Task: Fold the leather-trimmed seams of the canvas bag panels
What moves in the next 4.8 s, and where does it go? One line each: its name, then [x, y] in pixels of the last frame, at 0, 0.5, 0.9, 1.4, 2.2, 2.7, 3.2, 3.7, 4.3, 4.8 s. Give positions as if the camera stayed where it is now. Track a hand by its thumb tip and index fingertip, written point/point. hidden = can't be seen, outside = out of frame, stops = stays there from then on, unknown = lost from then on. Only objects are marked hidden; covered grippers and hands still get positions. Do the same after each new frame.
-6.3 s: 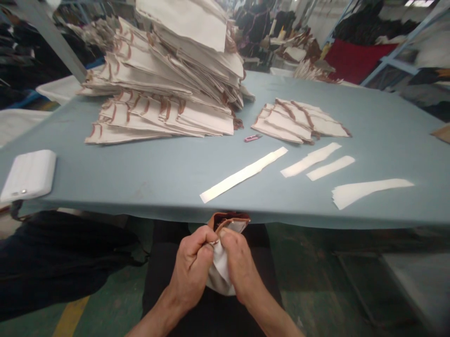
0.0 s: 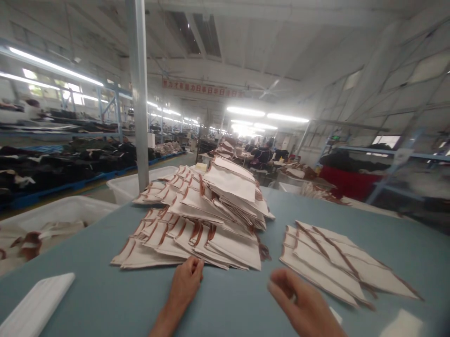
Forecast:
bunch of leather-trimmed canvas panels: [233, 250] [233, 250] [233, 250] [233, 250] [235, 247] [236, 247] [238, 249] [239, 242] [239, 247] [241, 229]
left hand: [205, 262]/[203, 265] [206, 263]/[202, 260] [206, 257]/[204, 256] [182, 262]/[182, 259] [192, 242]/[192, 242] [193, 245]/[193, 245] [190, 245]/[192, 245] [211, 251]/[217, 256] [207, 248]/[217, 245] [205, 246]/[213, 243]

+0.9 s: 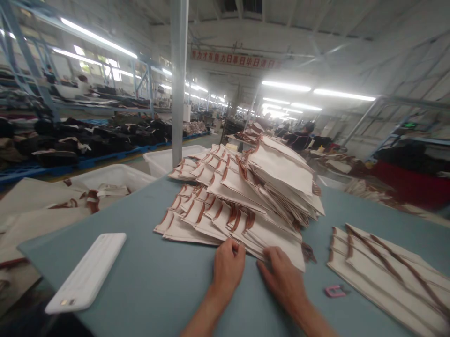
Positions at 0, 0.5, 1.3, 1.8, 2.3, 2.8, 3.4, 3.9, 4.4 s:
bunch of leather-trimmed canvas panels: [274, 240] [274, 240] [276, 239] [277, 239] [278, 242] [277, 233] [277, 238] [281, 220] hidden
left hand: [244, 243]/[240, 241] [219, 242]/[217, 239] [228, 225]/[227, 224] [229, 227]/[227, 227] [227, 227]/[227, 227] [253, 240]/[258, 245] [246, 235]/[256, 233] [244, 232]/[251, 230] [245, 232]/[250, 230]
right hand: [263, 261]/[263, 257] [269, 257]/[274, 250] [267, 256]/[276, 243] [268, 254]/[276, 241] [273, 242]/[274, 235] [274, 240]/[276, 235] [267, 241]/[266, 228] [277, 218]/[279, 213] unknown

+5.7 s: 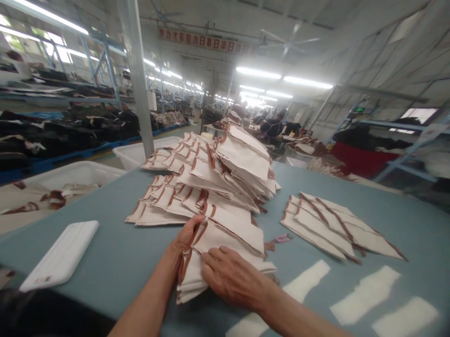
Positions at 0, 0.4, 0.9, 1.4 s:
bunch of leather-trimmed canvas panels: [225, 249] [228, 246] [207, 257] [203, 279]
left hand: [208, 216]/[213, 214] [200, 216]/[204, 213] [187, 213]/[192, 211] [194, 236]/[198, 233]
right hand: [210, 271]/[211, 278] [224, 266]/[215, 269] [214, 239]/[213, 221] [220, 227]/[211, 216]

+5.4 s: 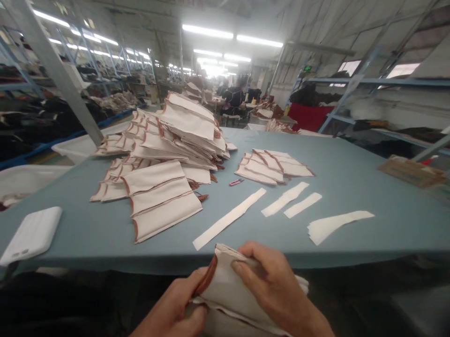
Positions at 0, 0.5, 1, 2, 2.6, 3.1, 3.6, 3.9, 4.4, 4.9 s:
canvas bag panel with brown leather trim: [236, 295] [221, 268] [227, 262] [219, 269] [212, 273] [216, 277] [210, 270] [214, 279] [217, 282] [208, 271]
left hand: [198, 314]/[222, 278] [194, 276]/[202, 253] [208, 264]/[211, 266] [212, 264]/[213, 279] [207, 266]/[207, 276] [210, 261]/[206, 273] [207, 260]/[206, 270] [202, 261]/[201, 272] [207, 261]/[203, 275] [207, 261]/[206, 279]
right hand: [238, 262]/[236, 267] [239, 254]/[237, 260] [236, 251]/[234, 257] [219, 252]/[226, 267] [214, 269]/[220, 271] [218, 266]/[218, 270] [218, 259]/[213, 268] [210, 262]/[211, 270] [210, 260]/[214, 269] [217, 265]/[216, 267]

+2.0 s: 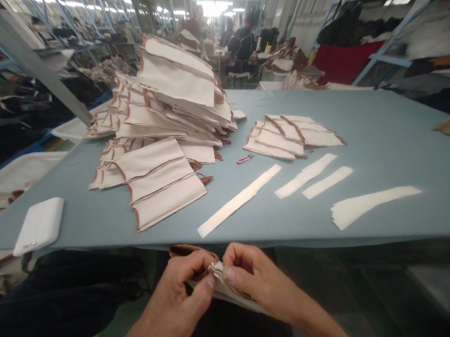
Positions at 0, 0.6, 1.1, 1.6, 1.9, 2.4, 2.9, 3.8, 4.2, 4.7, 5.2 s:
canvas bag panel with brown leather trim: [221, 283] [215, 283] [219, 289] [212, 279] [217, 289] [221, 291] [210, 279] [214, 281] [218, 292] [217, 302] [207, 290]
left hand: [214, 274]/[216, 289] [208, 277]/[209, 284] [211, 271]/[208, 280] [208, 267]/[208, 275] [202, 267]/[203, 276] [208, 266]/[205, 279] [208, 267]/[208, 286] [209, 268]/[207, 287] unknown
right hand: [220, 271]/[231, 277] [217, 280]/[224, 281] [222, 274]/[221, 280] [221, 266]/[215, 279] [212, 267]/[214, 277] [213, 264]/[218, 274] [221, 271]/[219, 274] [219, 262]/[222, 271] [218, 265]/[220, 277] [214, 267]/[218, 276] [213, 270]/[213, 278]

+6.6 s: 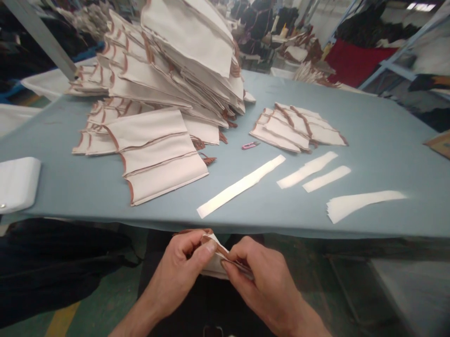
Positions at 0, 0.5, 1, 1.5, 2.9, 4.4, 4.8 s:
canvas bag panel with brown leather trim: [215, 261] [209, 260] [213, 265] [209, 253] [212, 289] [202, 261] [211, 260]
left hand: [215, 241]/[219, 264] [210, 240]/[206, 267] [209, 237]/[212, 267] [210, 240]/[211, 262] [203, 267]/[195, 295] [181, 232]/[186, 227] [198, 223]/[203, 211]
right hand: [231, 255]/[232, 269] [218, 254]/[218, 262] [227, 269]/[235, 272] [217, 255]/[221, 253] [210, 260]/[217, 274] [209, 210]/[208, 217] [213, 209]/[211, 215]

